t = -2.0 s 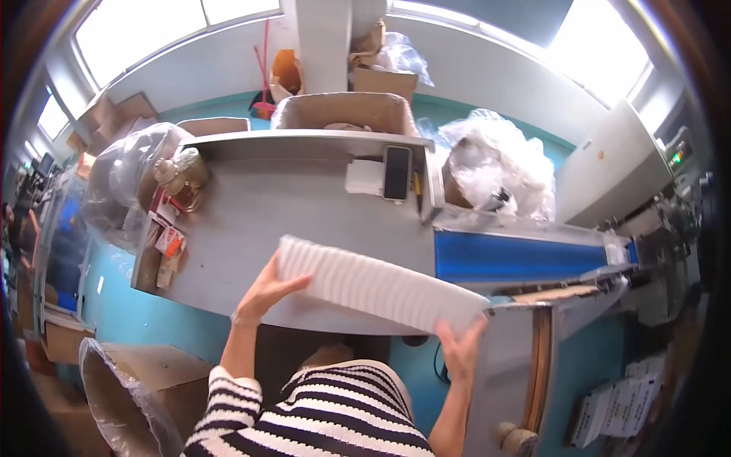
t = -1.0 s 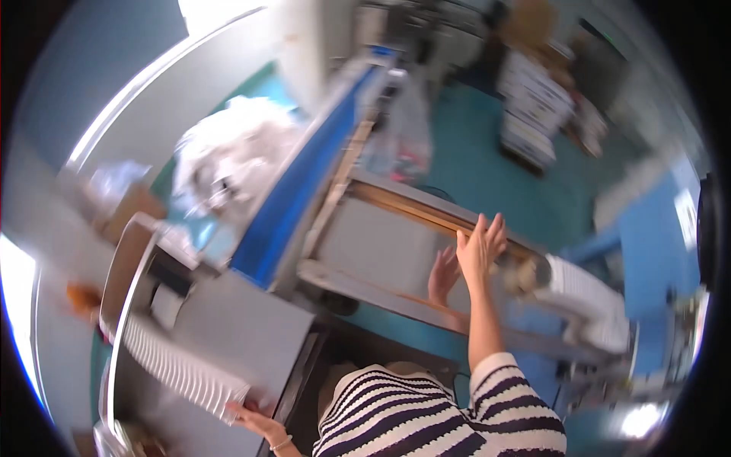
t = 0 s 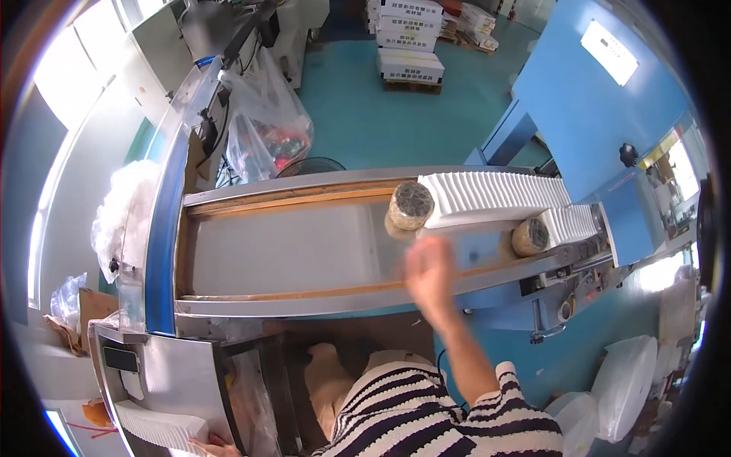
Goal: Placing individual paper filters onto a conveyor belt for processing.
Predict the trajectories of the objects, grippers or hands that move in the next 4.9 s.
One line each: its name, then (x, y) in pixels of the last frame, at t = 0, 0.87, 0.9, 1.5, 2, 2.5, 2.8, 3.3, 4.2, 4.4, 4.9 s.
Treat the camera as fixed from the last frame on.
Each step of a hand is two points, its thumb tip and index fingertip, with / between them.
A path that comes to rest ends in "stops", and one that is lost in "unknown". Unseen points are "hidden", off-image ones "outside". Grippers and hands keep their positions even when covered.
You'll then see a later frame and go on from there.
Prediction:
long stack of white paper filters: (162, 430) (169, 429) (169, 430) (193, 421) (191, 420) (185, 416) (186, 415) (184, 413) (184, 413) (184, 411) (179, 405)
left hand: (191, 440)/(195, 434) (145, 428)/(138, 429) (140, 424)/(133, 424) (180, 456)/outside outside outside outside (190, 453)/outside (189, 447)/outside (185, 442)/outside (184, 438)/outside
right hand: (414, 260)/(422, 257) (201, 431)/(216, 409) (201, 430)/(216, 408) (184, 374)/(184, 358) (170, 344)/(177, 341) (168, 347)/(176, 347) (168, 332)/(177, 331) (168, 342)/(176, 338) (172, 356)/(179, 350) (171, 330)/(176, 329) (167, 340)/(172, 337)

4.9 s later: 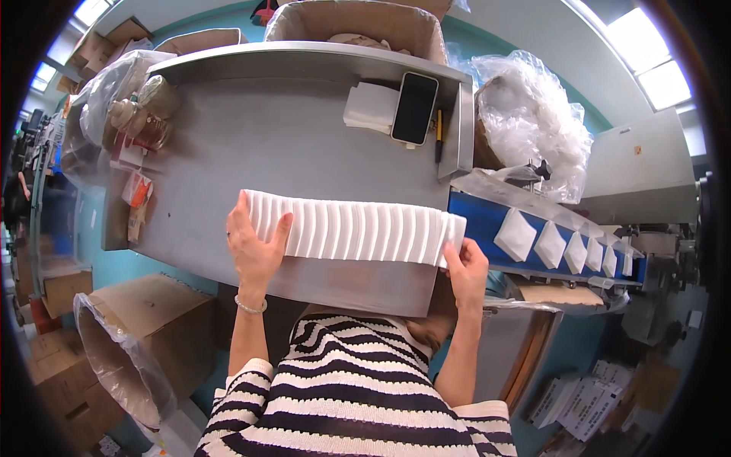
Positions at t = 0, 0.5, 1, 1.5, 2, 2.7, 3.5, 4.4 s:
long stack of white paper filters: (348, 230) (348, 230) (353, 228) (356, 228) (362, 227) (366, 231) stops
left hand: (289, 216)/(242, 193) (294, 219)/(246, 193) (306, 221)/(259, 190) (314, 225)/(268, 191) (321, 225)/(278, 189) (332, 230)/(289, 189) (336, 231)/(293, 192) (359, 242)/(311, 193)
right hand: (446, 243)/(444, 242) (449, 239)/(442, 236) (437, 237)/(433, 235) (428, 241)/(425, 235) (432, 245)/(428, 238) (455, 230)/(436, 229) (433, 236)/(428, 232) (446, 248)/(437, 245)

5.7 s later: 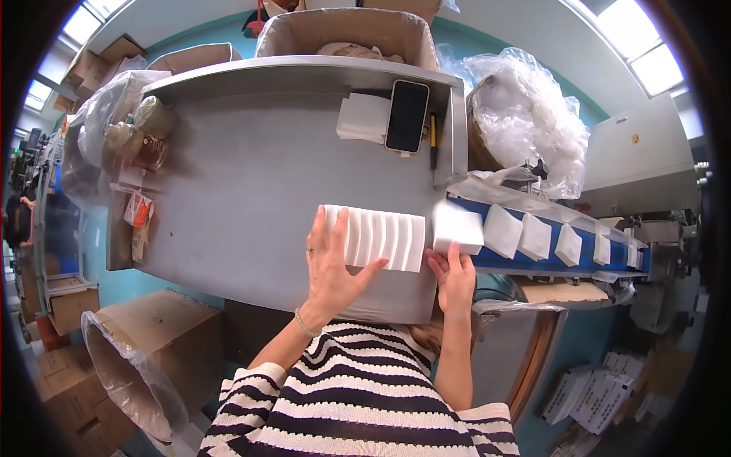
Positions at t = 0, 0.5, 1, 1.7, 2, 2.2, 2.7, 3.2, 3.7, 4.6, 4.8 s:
long stack of white paper filters: (373, 238) (384, 240) (380, 241) (372, 235) (364, 230) (375, 236) (392, 241) (402, 247) (404, 244) (423, 229) (445, 216)
left hand: (379, 261)/(340, 211) (391, 265)/(357, 214) (392, 263)/(365, 215) (383, 258)/(368, 215) (372, 253)/(358, 210) (384, 259)/(365, 214) (402, 259)/(368, 215) (408, 263)/(381, 221) (412, 262)/(387, 223) (401, 249)/(427, 232) (431, 240)/(452, 220)
right hand: (447, 245)/(440, 242) (424, 245)/(422, 243) (407, 250)/(406, 247) (433, 246)/(429, 238) (425, 238)/(420, 235) (446, 235)/(436, 237) (419, 258)/(411, 254) (423, 251)/(416, 247) (426, 248)/(422, 245) (563, 247)/(555, 253) (580, 248)/(569, 250)

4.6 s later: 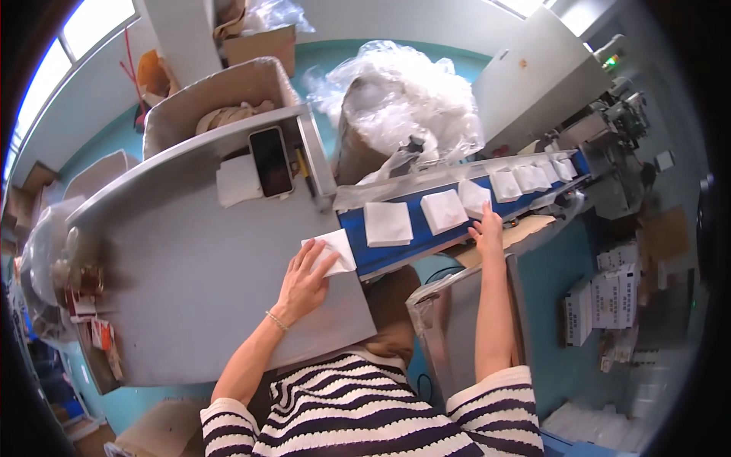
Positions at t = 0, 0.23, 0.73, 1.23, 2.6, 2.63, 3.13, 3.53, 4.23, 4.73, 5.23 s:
long stack of white paper filters: (330, 252) (346, 231) hidden hidden hidden hidden hidden hidden hidden hidden hidden
long stack of white paper filters: hidden hidden (518, 451) (518, 451) (518, 451) (517, 449) (517, 441) (513, 401) (294, 332) (234, 311) (243, 303)
tape-wrapped cylindrical weight: hidden hidden (514, 412) (514, 412) (514, 412) (513, 408) (480, 414) (480, 414) (480, 414) hidden hidden
left hand: (320, 278)/(334, 254) (344, 258)/(353, 233) (364, 292)/(359, 266) (302, 451)/(303, 440) (503, 398)/(509, 386) (506, 396)/(510, 383) (511, 400)/(500, 398) (520, 364)/(511, 343) (195, 332)/(187, 314) (139, 342)/(147, 338) (151, 333)/(152, 320)
right hand: (482, 201)/(480, 210) (505, 192)/(496, 199) (504, 203)/(499, 204) (401, 326)/(395, 320) outside outside outside (513, 429)/(516, 422) (369, 349)/(403, 311) (349, 273)/(344, 270) (350, 277)/(346, 270)

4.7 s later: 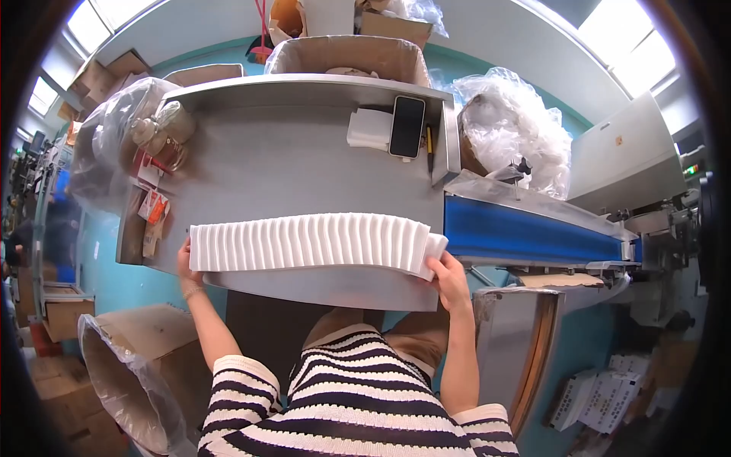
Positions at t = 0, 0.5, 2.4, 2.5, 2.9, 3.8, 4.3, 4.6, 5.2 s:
long stack of white paper filters: (314, 241) (328, 237) (348, 235) (349, 235) stops
left hand: (192, 231)/(204, 231) (214, 227)/(220, 216) (248, 222)/(253, 215) (249, 222)/(254, 215) (252, 220)/(258, 212) (259, 220)/(265, 212) (265, 218)/(271, 212) stops

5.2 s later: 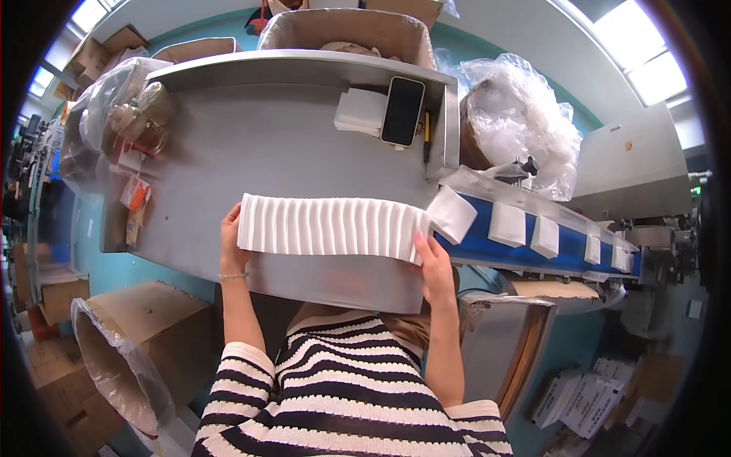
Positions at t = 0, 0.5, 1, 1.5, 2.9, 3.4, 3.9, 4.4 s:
long stack of white paper filters: (335, 226) (337, 229) (340, 230) (343, 230) (349, 230) (341, 225) (370, 229) (371, 231)
left hand: (247, 206)/(253, 200) (253, 207)/(259, 201) (259, 208)/(265, 202) (270, 210)/(275, 204) (320, 231)/(280, 203) (337, 238)/(288, 202) (359, 245)/(316, 203) (361, 242)/(319, 202)
right hand: (417, 238)/(410, 236) (420, 241)/(414, 237) (420, 246)/(413, 242) (431, 246)/(424, 246) (415, 240)/(412, 234) (408, 237)/(401, 234) (418, 233)/(410, 232) (418, 233)/(414, 237)

